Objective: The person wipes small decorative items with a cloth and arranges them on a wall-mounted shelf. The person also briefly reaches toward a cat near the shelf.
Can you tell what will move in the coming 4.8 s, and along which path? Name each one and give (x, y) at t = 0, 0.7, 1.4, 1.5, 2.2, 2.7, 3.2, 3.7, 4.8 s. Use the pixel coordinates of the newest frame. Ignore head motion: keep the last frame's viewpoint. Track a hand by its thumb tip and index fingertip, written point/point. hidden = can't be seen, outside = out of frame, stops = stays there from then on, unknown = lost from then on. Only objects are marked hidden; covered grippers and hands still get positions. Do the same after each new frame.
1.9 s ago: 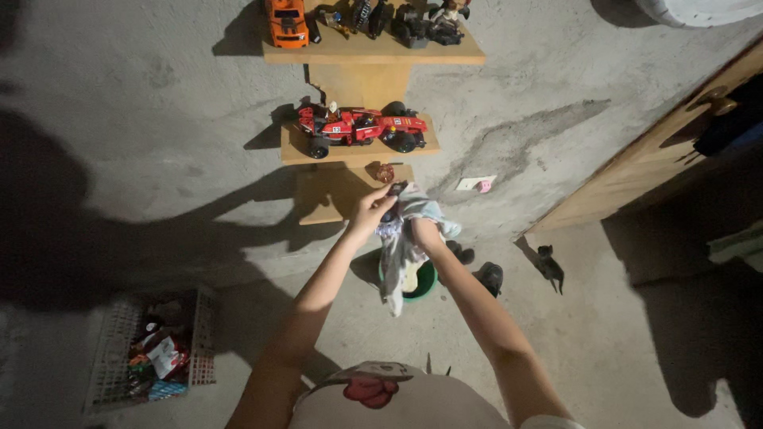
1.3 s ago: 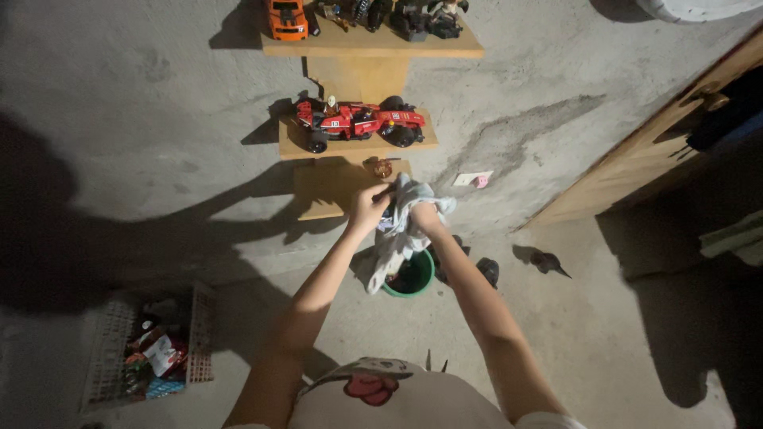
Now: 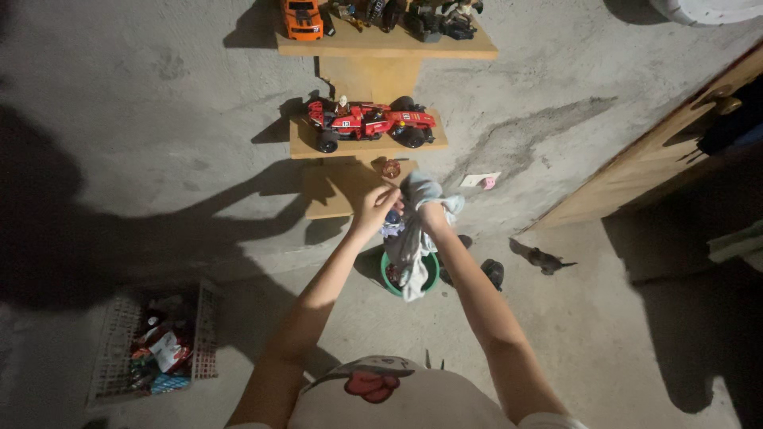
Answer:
light blue patterned cloth: (416, 231) (409, 231) (425, 238) (424, 237) (409, 238) (416, 234) (408, 236) (433, 234) (406, 229)
silver spinning top: (396, 197) (398, 196) (387, 194) (388, 192) (386, 190) (387, 183) stops
light blue and white spinning top: (391, 226) (389, 226) (371, 214) (370, 213) (367, 209) (368, 202) hidden hidden hidden
left hand: (395, 193)/(399, 194) (401, 198)/(399, 195) (383, 193)/(383, 191) (385, 191)/(382, 190) (383, 193)/(378, 191) (362, 184)/(370, 169) (397, 192)/(401, 171) (417, 217)/(424, 193) (373, 175)/(388, 174)
right hand: (409, 188)/(404, 189) (415, 201)/(410, 193) (433, 194)/(423, 194) (432, 195)/(422, 197) (402, 200)/(398, 196) (431, 190)/(422, 187) (415, 194)/(406, 185) (425, 201)/(414, 197) (374, 190)/(371, 174)

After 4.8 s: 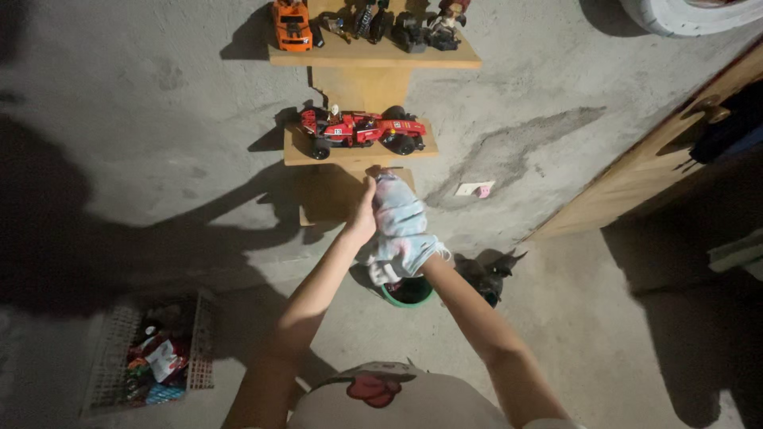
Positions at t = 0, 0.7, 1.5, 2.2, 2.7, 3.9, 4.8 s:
light blue patterned cloth: (401, 229) (411, 225) (406, 215) (404, 206) (403, 204) (413, 236) (434, 239)
light blue and white spinning top: hidden hidden hidden hidden hidden (396, 198) (357, 181)
left hand: (368, 178)/(383, 177) (383, 185)/(386, 178) (385, 191)/(374, 165) (373, 186)/(372, 170) (373, 186)/(372, 169) (393, 201)/(391, 201) (350, 174)/(346, 172)
right hand: (368, 191)/(365, 176) (405, 198)/(393, 193) (411, 188)/(397, 177) (402, 197)/(393, 186) (399, 192)/(394, 178) (393, 218)/(392, 204) (418, 230)/(423, 216)

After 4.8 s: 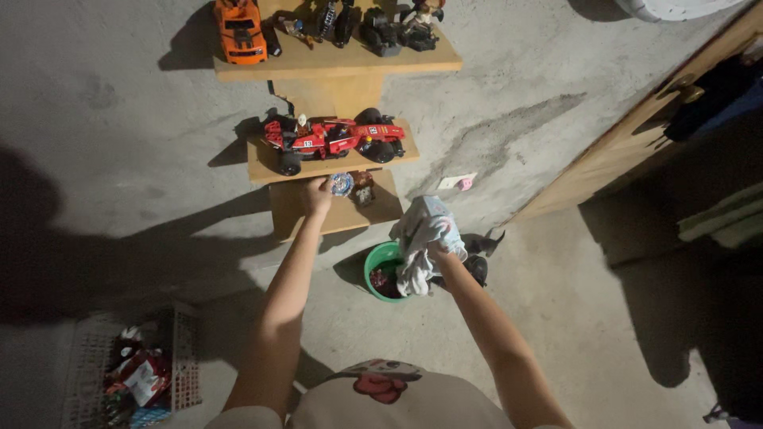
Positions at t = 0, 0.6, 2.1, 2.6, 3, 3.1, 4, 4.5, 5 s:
light blue patterned cloth: (424, 238) (415, 240) outside outside outside outside outside outside outside
left hand: (334, 176)/(329, 175) (332, 182)/(327, 174) outside unknown
right hand: (408, 230)/(412, 215) (399, 241)/(409, 218) outside outside unknown

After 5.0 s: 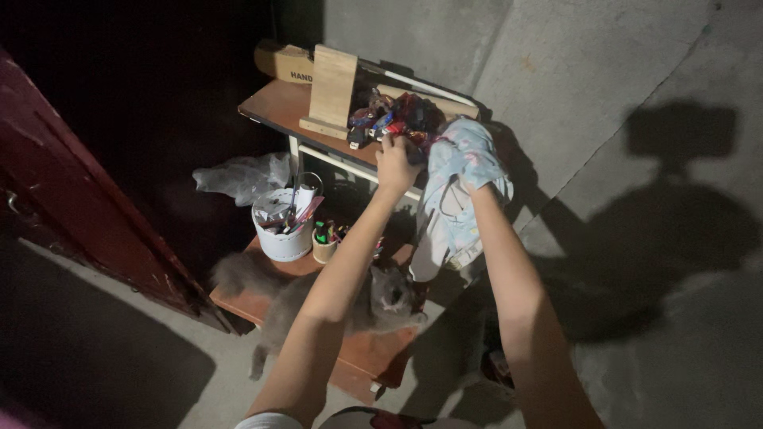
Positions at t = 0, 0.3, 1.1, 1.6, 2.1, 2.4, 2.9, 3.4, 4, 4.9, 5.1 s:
light blue patterned cloth: (460, 188) (472, 201) (617, 285) outside outside outside outside outside outside outside outside
dark purple spinning top: (414, 153) (396, 164) hidden hidden hidden hidden outside outside outside stops
blue and gray spinning top: hidden (408, 161) (564, 226) outside hidden hidden hidden outside outside outside outside
red spinning top: hidden (452, 155) (638, 226) outside outside outside outside outside outside outside outside
left hand: (421, 167)/(410, 147) (421, 166)/(400, 154) (567, 224)/(565, 205) outside outside outside outside outside outside outside outside
right hand: (456, 167)/(465, 151) (476, 168)/(485, 152) (625, 255)/(636, 238) outside outside outside outside outside outside outside outside

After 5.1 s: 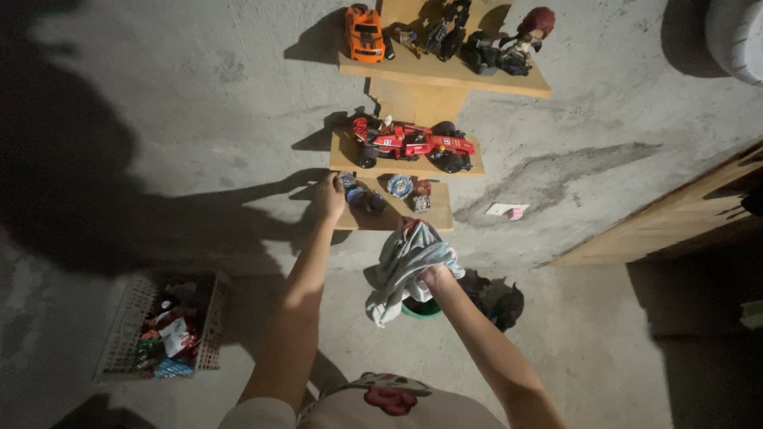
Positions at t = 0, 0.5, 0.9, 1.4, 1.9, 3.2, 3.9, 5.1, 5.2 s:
light blue patterned cloth: (409, 263) (419, 257) (436, 252) (424, 245) (431, 244) (416, 262) (426, 264) (449, 238) (449, 241)
red spinning top: (409, 224) (416, 212) (420, 215) (420, 199) hidden (407, 219) (432, 211) (433, 200) (433, 200)
left hand: (339, 176)/(336, 172) (404, 223)/(404, 217) (414, 210)/(411, 204) (414, 199)/(411, 200) (412, 201)/(419, 196) (402, 231)/(401, 217) (398, 202)/(395, 197) (396, 198)/(390, 185) (398, 199)/(391, 185)
right hand: (413, 235)/(405, 223) (417, 225)/(415, 212) (422, 216)/(424, 198) (415, 211)/(419, 189) (413, 217)/(417, 191) (403, 234)/(408, 218) (416, 218)/(421, 211) (438, 195)/(432, 195) (438, 194)/(433, 194)

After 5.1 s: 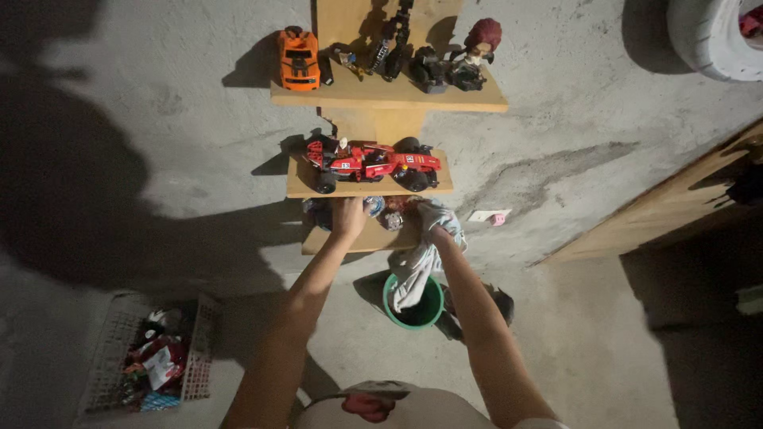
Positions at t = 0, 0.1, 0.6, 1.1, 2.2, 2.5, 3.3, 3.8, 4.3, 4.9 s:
left hand: (372, 206)/(365, 193) (374, 207)/(366, 193) (387, 203)/(387, 191) (404, 195)/(398, 169) (372, 201)/(364, 187) (371, 209)/(361, 193) (377, 201)/(370, 192) (398, 197)/(387, 185) (395, 199)/(381, 189) (417, 219)/(410, 213)
right hand: (416, 200)/(410, 200) (415, 199)/(410, 199) (414, 205)/(410, 206) (415, 209)/(415, 205) (418, 208)/(423, 202) (417, 204)/(421, 197) (416, 206)/(419, 201) (416, 210)/(417, 212) (419, 218)/(418, 211) (417, 218)/(413, 208)

